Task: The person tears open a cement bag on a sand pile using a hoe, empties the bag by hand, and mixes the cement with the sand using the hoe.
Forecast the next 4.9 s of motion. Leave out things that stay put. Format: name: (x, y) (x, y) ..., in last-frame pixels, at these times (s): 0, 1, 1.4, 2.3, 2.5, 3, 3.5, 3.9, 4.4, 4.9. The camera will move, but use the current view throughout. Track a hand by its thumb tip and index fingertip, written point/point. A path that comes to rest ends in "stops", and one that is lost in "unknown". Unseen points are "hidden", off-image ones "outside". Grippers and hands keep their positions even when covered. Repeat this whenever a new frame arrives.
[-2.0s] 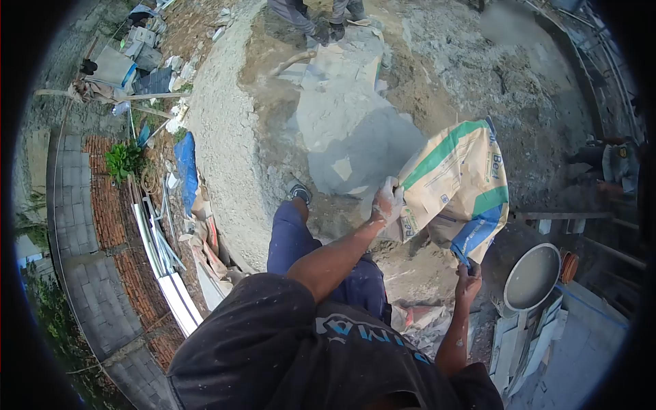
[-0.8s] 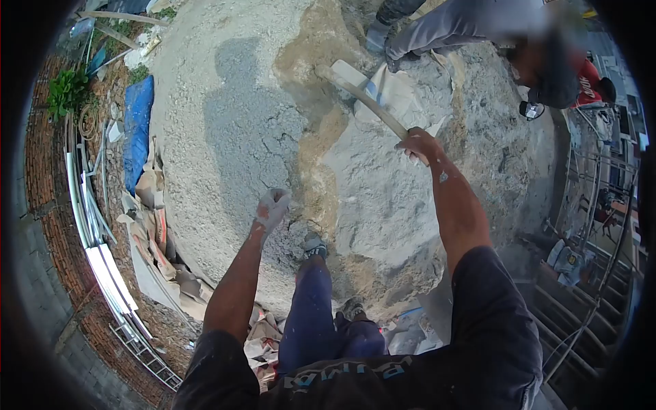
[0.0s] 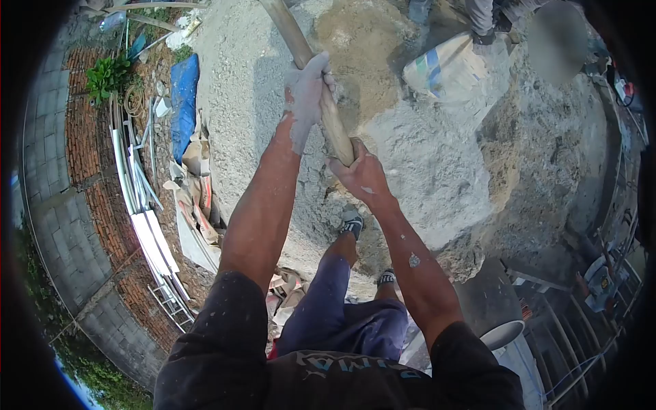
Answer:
wooden-handled hoe: (305, 64) (420, 197) (351, 137) (415, 175) (447, 199) (442, 244) (288, 295) (382, 255) (444, 263) (400, 260)
left hand: (324, 54)/(322, 62) (432, 229)/(429, 234) (401, 183)/(391, 181) (418, 167)/(417, 173) (452, 212)/(448, 217) (471, 269)/(465, 274) (344, 283)/(341, 287) (390, 247)/(391, 252) (457, 259)/(453, 263) (424, 271)/(421, 277)
right hand: (332, 161)/(348, 147) (425, 289)/(434, 277) (394, 245)/(403, 231) (433, 259)/(434, 252) (447, 290)/(448, 281) (443, 305)/(448, 290) (353, 304)/(355, 290) (404, 294)/(405, 291) (468, 326)/(472, 316) (432, 313)/(435, 302)

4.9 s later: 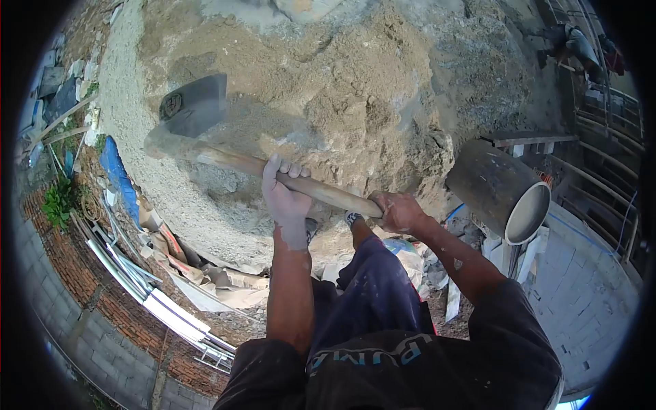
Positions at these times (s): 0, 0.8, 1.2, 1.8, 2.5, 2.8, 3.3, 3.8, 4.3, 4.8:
wooden-handled hoe: (246, 164) (278, 177) (367, 112) (271, 173) (80, 274) (40, 209) (126, 86) (198, 28) (79, 140) (35, 121)
left hand: (273, 157)/(276, 166) (280, 160)/(285, 165) (379, 98)/(377, 103) (292, 154)/(298, 166) (83, 250)/(90, 260) (51, 193)/(55, 192) (150, 73)/(152, 76) (223, 17)/(221, 21) (94, 120)/(96, 127) (60, 98)/(63, 101)
right hand: (376, 217)/(372, 201) (363, 205)/(375, 201) (482, 171)/(479, 152) (415, 202)/(408, 188) (221, 217)/(204, 199) (100, 157)/(99, 155) (145, 80)/(158, 75) (277, 42)/(290, 31) (182, 142)/(181, 126) (79, 108)/(83, 97)

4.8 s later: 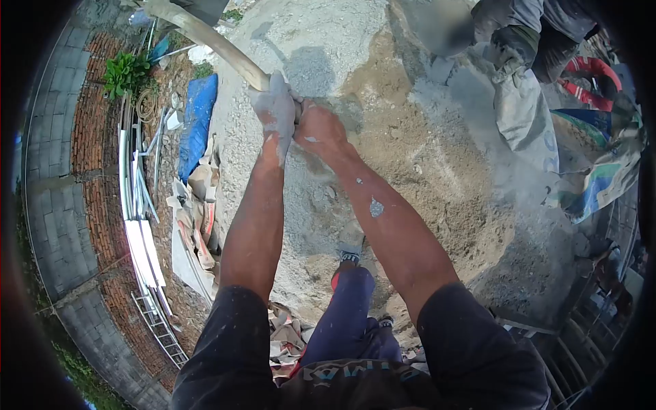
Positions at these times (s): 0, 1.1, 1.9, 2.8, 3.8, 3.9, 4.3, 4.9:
wooden-handled hoe: (213, 43) (464, 169) (337, 93) (362, 46) (476, 114) (486, 125) (426, 14) (389, 33)
left hand: (281, 73)/(279, 82) (483, 198)/(478, 201) (392, 105)/(392, 116) (382, 78)/(376, 93) (488, 134)/(486, 138) (498, 147)/(495, 151) (456, 37)/(452, 41) (397, 58)/(397, 62)
right hand: (299, 126)/(308, 112) (470, 279)/(475, 273) (450, 215)/(447, 195) (374, 93)/(377, 95) (509, 192)/(509, 192) (511, 209)/(512, 207) (467, 139)/(462, 122) (399, 74)/(398, 78)

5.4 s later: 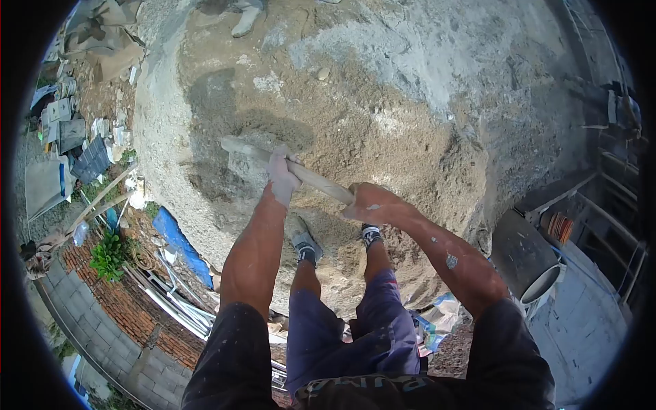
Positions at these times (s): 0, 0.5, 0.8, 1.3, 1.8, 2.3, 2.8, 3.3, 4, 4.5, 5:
wooden-handled hoe: (282, 164) (354, 138) (201, 193) (228, 152) (337, 131) (307, 123) (157, 198) (294, 196) (410, 123) (95, 228) (229, 164)
left hand: (285, 147)/(285, 151) (392, 139)/(388, 150) (223, 181)/(228, 193) (249, 158)/(251, 164) (342, 121)/(340, 127) (355, 129)/(351, 140) (199, 217)/(202, 225) (289, 179)/(289, 185) (421, 109)/(420, 126) (110, 215)/(119, 217) (254, 174)/(256, 180)
right hand: (347, 214)/(357, 206) (450, 220)/(453, 206) (332, 228)/(323, 208) (258, 192)/(262, 183) (406, 192)/(409, 182) (413, 207)/(413, 194) (223, 253)/(227, 243) (340, 243)/(352, 243) (494, 196)/(490, 187) (220, 239)/(214, 225) (261, 202)/(267, 200)

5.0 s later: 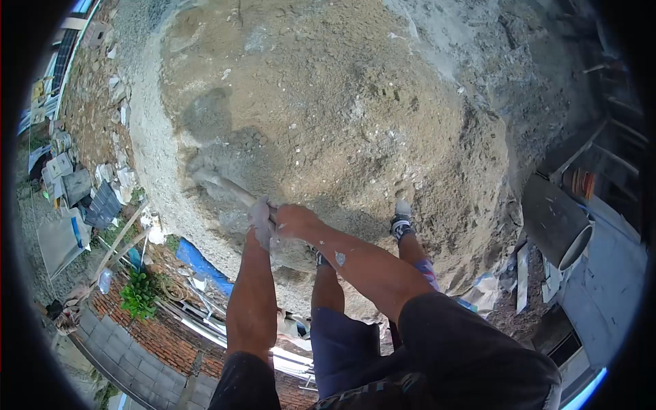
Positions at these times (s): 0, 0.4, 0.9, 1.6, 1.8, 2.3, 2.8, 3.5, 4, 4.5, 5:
wooden-handled hoe: (234, 191) (348, 145) (461, 108) (111, 380) (120, 313) (311, 242) (428, 168) hidden (180, 183) (244, 153) (284, 97)
left hand: (265, 195)/(268, 201) (314, 122)/(318, 129) (463, 91)/(466, 109) (128, 369)/(137, 366) (168, 306)/(186, 307) (307, 217)/(323, 224) (457, 152)/(460, 166) (109, 397)/(113, 394) (203, 182)/(211, 188) (245, 129)/(251, 135) (314, 84)/(313, 93)
right hand: (278, 227)/(284, 222) (456, 181)/(449, 174) (535, 180)/(530, 171) (230, 357)/(223, 349) (211, 318)/(205, 307) (387, 290)/(389, 273) (540, 214)/(534, 201) (203, 368)/(188, 358) (209, 213)/(212, 203) (324, 171)/(330, 161) (430, 181)/(428, 162)

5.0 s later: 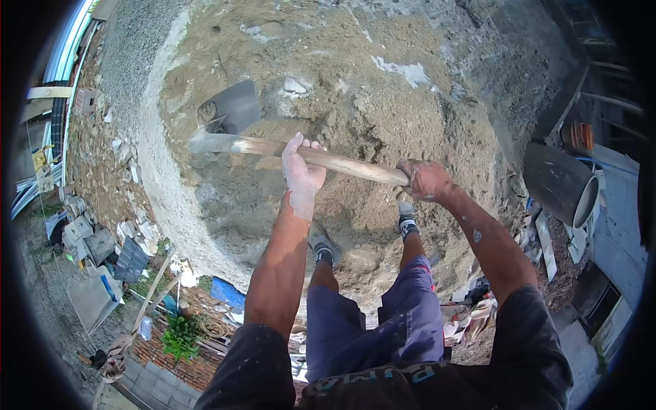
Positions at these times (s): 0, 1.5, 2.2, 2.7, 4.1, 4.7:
wooden-handled hoe: (279, 150) (391, 172) (376, 292) (263, 369) (491, 301) (534, 278)
left hand: (298, 135)/(299, 142) (338, 151)/(348, 159) (312, 236)/(315, 256) (212, 307)/(213, 318) (481, 303)/(478, 311) (534, 281)/(535, 279)
right hand: (407, 185)/(402, 170) (486, 201)/(479, 192) (459, 317)/(458, 305) outside/(344, 407) (489, 408)/(494, 392) (473, 365)/(467, 365)

